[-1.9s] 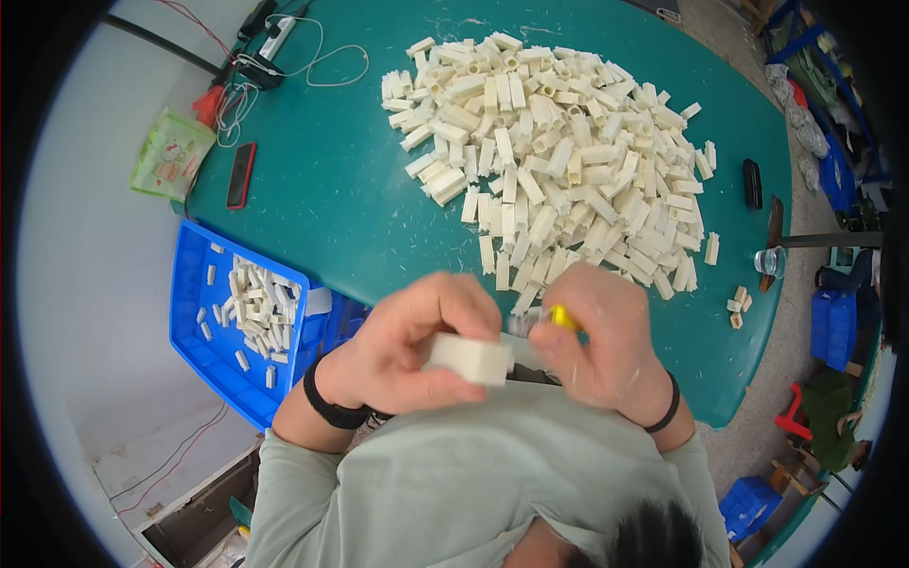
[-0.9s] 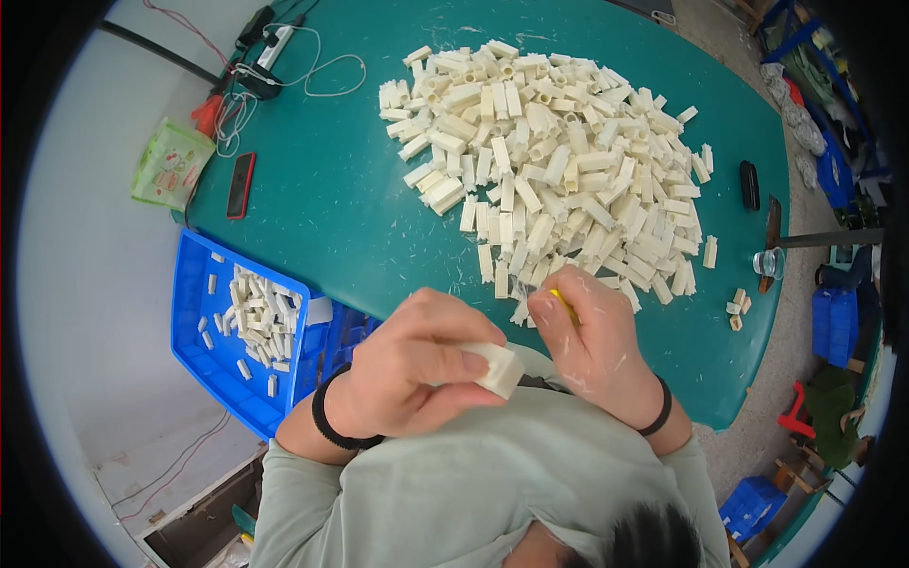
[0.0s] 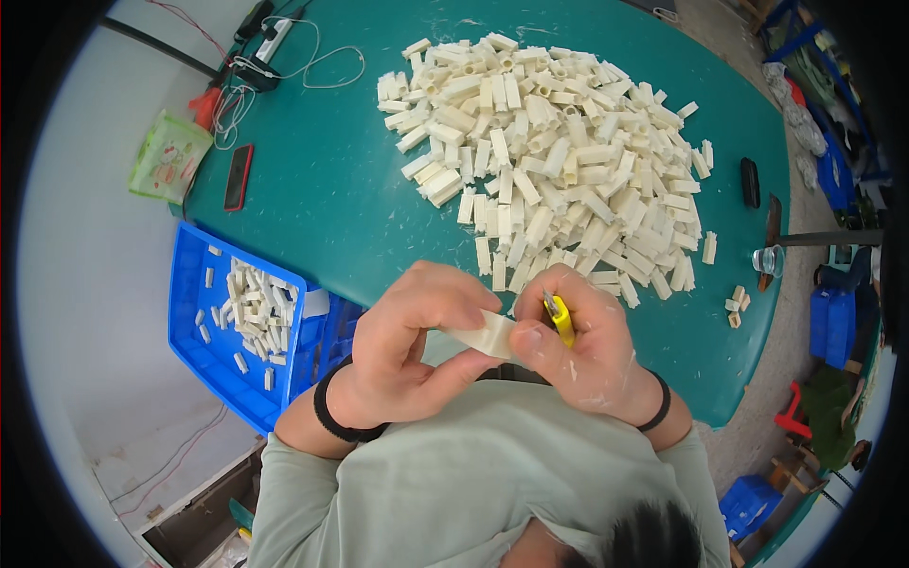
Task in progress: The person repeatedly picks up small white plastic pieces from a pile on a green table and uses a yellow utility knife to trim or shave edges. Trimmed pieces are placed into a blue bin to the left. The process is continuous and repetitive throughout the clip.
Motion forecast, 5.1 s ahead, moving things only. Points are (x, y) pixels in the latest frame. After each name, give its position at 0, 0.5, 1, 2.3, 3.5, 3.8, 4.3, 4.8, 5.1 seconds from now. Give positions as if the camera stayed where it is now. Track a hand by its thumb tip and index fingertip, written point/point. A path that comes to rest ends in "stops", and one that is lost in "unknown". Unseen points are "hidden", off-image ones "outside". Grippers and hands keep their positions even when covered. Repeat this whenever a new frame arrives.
yellow utility knife: (560, 315) (581, 314) (553, 323) (582, 280) (548, 317) (546, 320) (567, 314) (548, 345) (549, 340)
white plastic piece: (483, 256) (483, 256) (483, 256) (473, 254) (461, 313) (460, 317) (466, 330) (473, 333) (472, 336)
left hand: (496, 354)/(475, 318) (486, 382)/(471, 312) (474, 358)/(478, 289) (482, 260)/(482, 222) (497, 339)/(457, 273) (496, 336)/(452, 287) (499, 361)/(472, 303) stops
right hand: (509, 333)/(529, 313) (528, 320)/(520, 297) (523, 326)/(510, 302) (548, 287)/(557, 271) (514, 331)/(543, 313) (508, 336)/(542, 320) (528, 338)/(557, 318) (510, 367)/(552, 338) (509, 363)/(555, 333)

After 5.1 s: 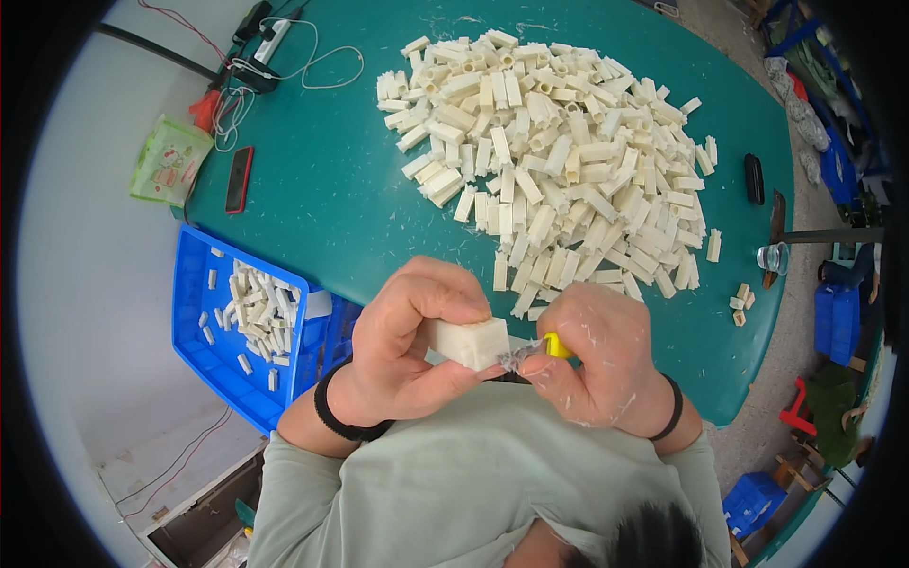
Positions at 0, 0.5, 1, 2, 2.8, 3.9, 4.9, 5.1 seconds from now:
yellow utility knife: (550, 346) (546, 341) (591, 252) (552, 344) (569, 301) (580, 319) (542, 325) (548, 323)
white plastic piece: (472, 342) (466, 345) (490, 374) (481, 340) (479, 352) (507, 318) (519, 252) (516, 252)
left hand: (494, 369)/(475, 315) (496, 379)/(474, 323) (510, 412)/(514, 365) (496, 384)/(481, 312) (472, 402)/(488, 313) (495, 358)/(509, 266) (489, 309)/(480, 302) (488, 311)/(478, 302)
right hand: (509, 371)/(556, 339) (505, 366)/(550, 332) (566, 265)/(583, 282) (517, 376)/(553, 342) (543, 316)/(559, 312) (524, 330)/(545, 310) (514, 343)/(539, 331) (513, 341)/(544, 328)

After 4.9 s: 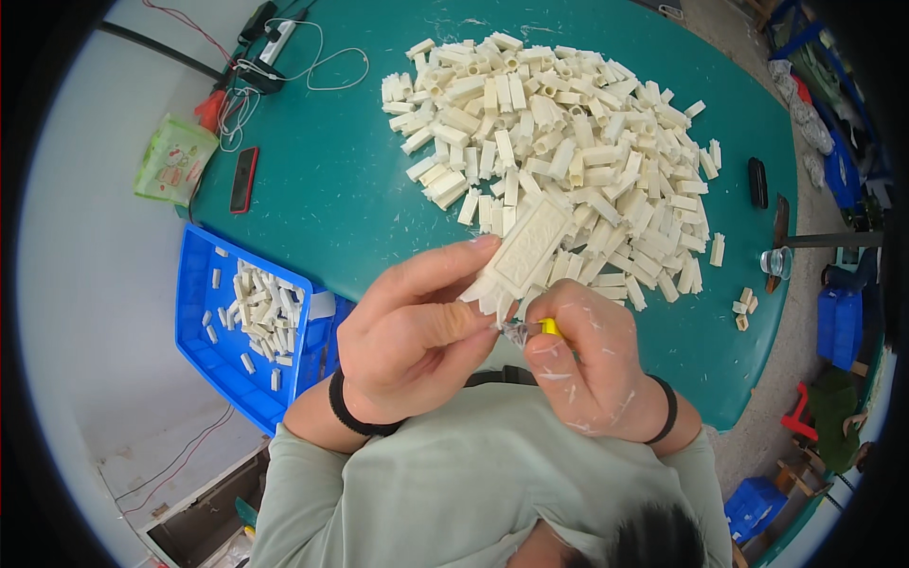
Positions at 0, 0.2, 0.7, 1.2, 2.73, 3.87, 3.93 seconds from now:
yellow utility knife: (544, 328) (550, 326) (557, 321) (610, 259) (601, 317) (548, 335) (550, 333)
white plastic piece: (521, 256) (518, 255) (493, 256) hidden hidden hidden hidden
white plastic piece: (499, 276) (499, 276) (499, 276) (499, 276) (525, 290) (516, 262) (515, 262)
left hand: (492, 312)/(482, 305) (490, 314)/(480, 305) (451, 307)/(433, 300) (365, 270)/(354, 257) (490, 322)/(484, 280) (483, 333)/(480, 316) (482, 333)/(477, 318)
right hand: (515, 346)/(541, 334) (514, 344)/(545, 332) (531, 335)/(550, 319) (601, 264)/(591, 271) (526, 319)/(564, 271) (511, 345)/(542, 322) (511, 342)/(543, 317)

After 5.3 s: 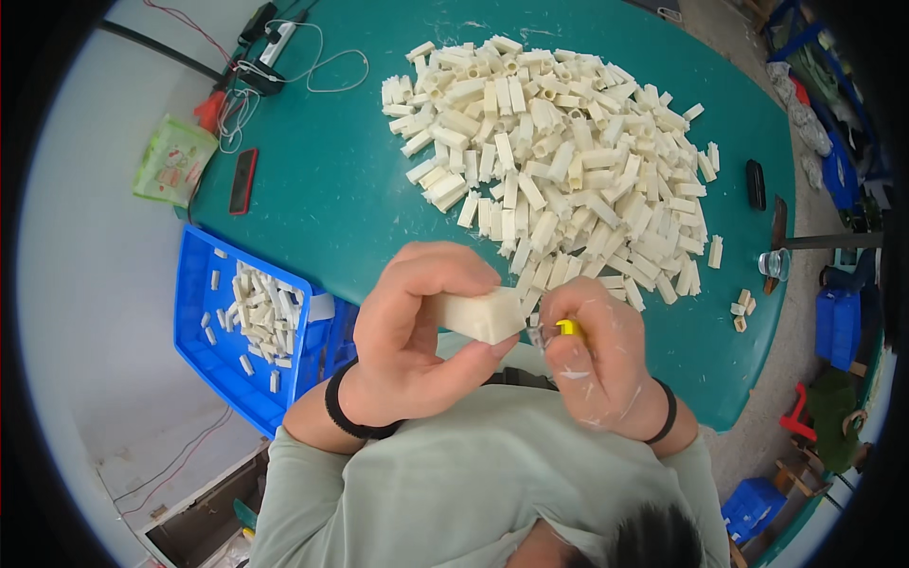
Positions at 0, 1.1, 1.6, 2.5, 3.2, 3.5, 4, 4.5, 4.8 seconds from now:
yellow utility knife: (564, 329) (560, 333) (566, 308) (548, 341) (556, 321) (548, 325) (555, 285) (572, 248) (576, 255)
white plastic piece: (480, 314) (482, 335) (478, 300) (472, 335) (468, 331) (470, 329) (471, 359) hidden hidden
left hand: (496, 343)/(483, 284) (499, 356)/(473, 313) (501, 361)/(487, 283) (491, 369)/(470, 307) (476, 365)/(484, 299) (474, 338)/(468, 315) (469, 343)/(469, 337) (304, 258)/(289, 242) (447, 201)/(443, 183)
right hand: (535, 347)/(551, 319) (521, 350)/(554, 329) (540, 323)/(557, 314) (507, 361)/(546, 334) (531, 334)/(548, 324) (516, 333)/(541, 326) (521, 292)/(550, 294) (566, 264)/(572, 278) (583, 261)/(587, 276)

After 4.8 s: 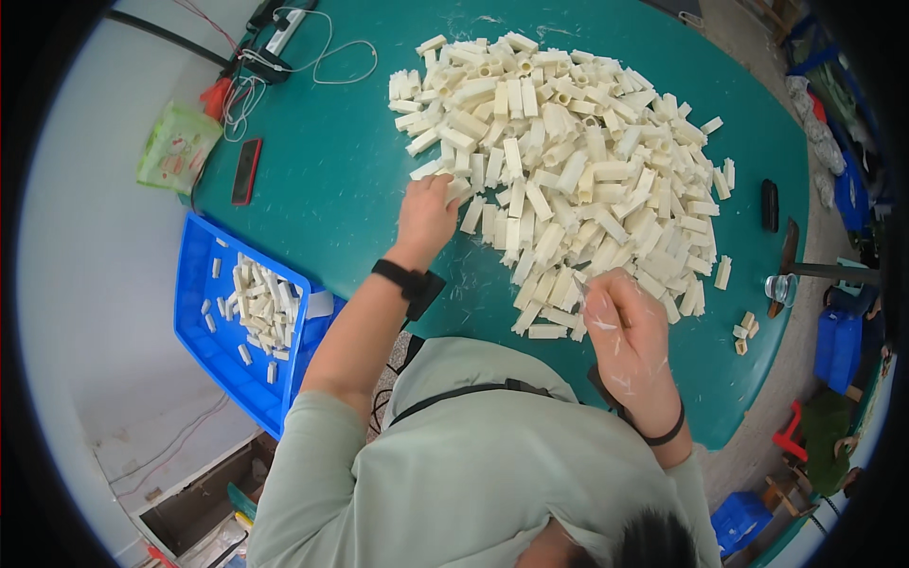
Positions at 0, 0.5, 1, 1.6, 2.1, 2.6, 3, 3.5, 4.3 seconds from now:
yellow utility knife: (581, 285) (584, 299) (560, 357) (549, 367) (549, 363) (549, 373) (546, 375) (566, 338) (544, 378)
white plastic piece: (452, 189) (523, 260) (466, 374) (451, 377) (461, 369) (461, 379) (459, 391) (479, 439) (444, 385)
left hand: (454, 203)/(450, 185) (494, 287)/(494, 240) (485, 375)/(499, 293) (488, 357)/(455, 315) (489, 364)/(460, 327) (485, 367)/(462, 332) (482, 376)/(466, 345) (491, 414)/(493, 389) (479, 400)/(473, 326)
right hand: (587, 295)/(590, 306) (573, 308)/(580, 311) (529, 373)/(549, 356) (509, 379)/(544, 363) (506, 375)/(545, 360) (505, 389)/(544, 367) (502, 392)/(542, 366) (527, 347)/(558, 333) (503, 401)/(538, 372)

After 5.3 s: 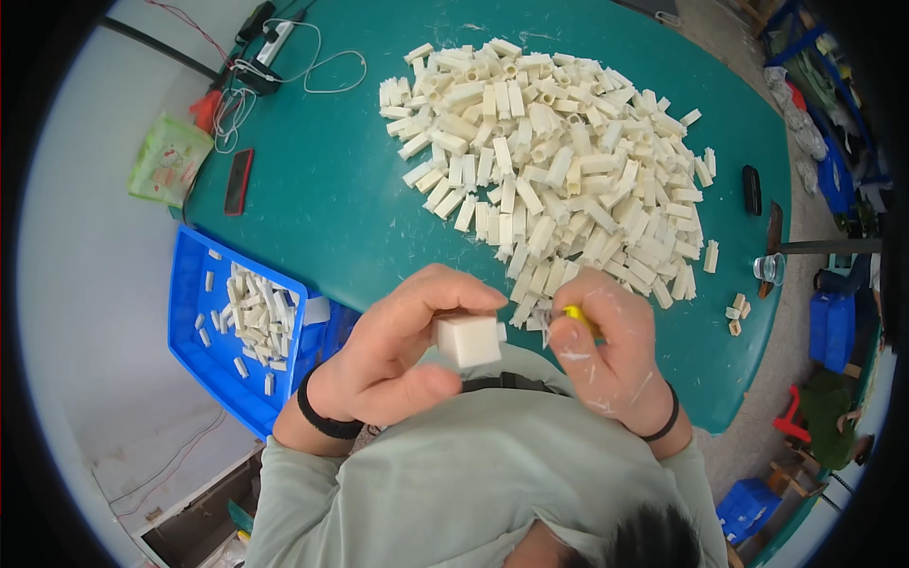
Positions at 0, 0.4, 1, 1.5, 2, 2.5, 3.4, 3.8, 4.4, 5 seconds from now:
yellow utility knife: (570, 314) (554, 327) (567, 302) (569, 352) (577, 339) (554, 334) (554, 326) (550, 320) (593, 344) (614, 297)
white plastic piece: (469, 338) (471, 328) (461, 333) (503, 323) (487, 283) (525, 268) (511, 273) (490, 267) (503, 304) (242, 302)
left hand: (478, 390)/(485, 318) (479, 339)/(470, 318) (482, 349)/(461, 312) (479, 350)/(480, 261) (472, 326)/(454, 291) (487, 326)/(487, 312) (482, 336)/(475, 328) (471, 326)/(467, 322) (474, 337)/(468, 322) (253, 289)/(243, 281)
right hand: (542, 325)/(561, 318) (522, 337)/(545, 328) (534, 313)/(555, 307) (513, 357)/(530, 335) (532, 357)/(554, 329) (522, 347)/(546, 336) (514, 339)/(547, 325) (506, 328)/(547, 309) (520, 345)/(545, 300) (563, 284)/(571, 276)

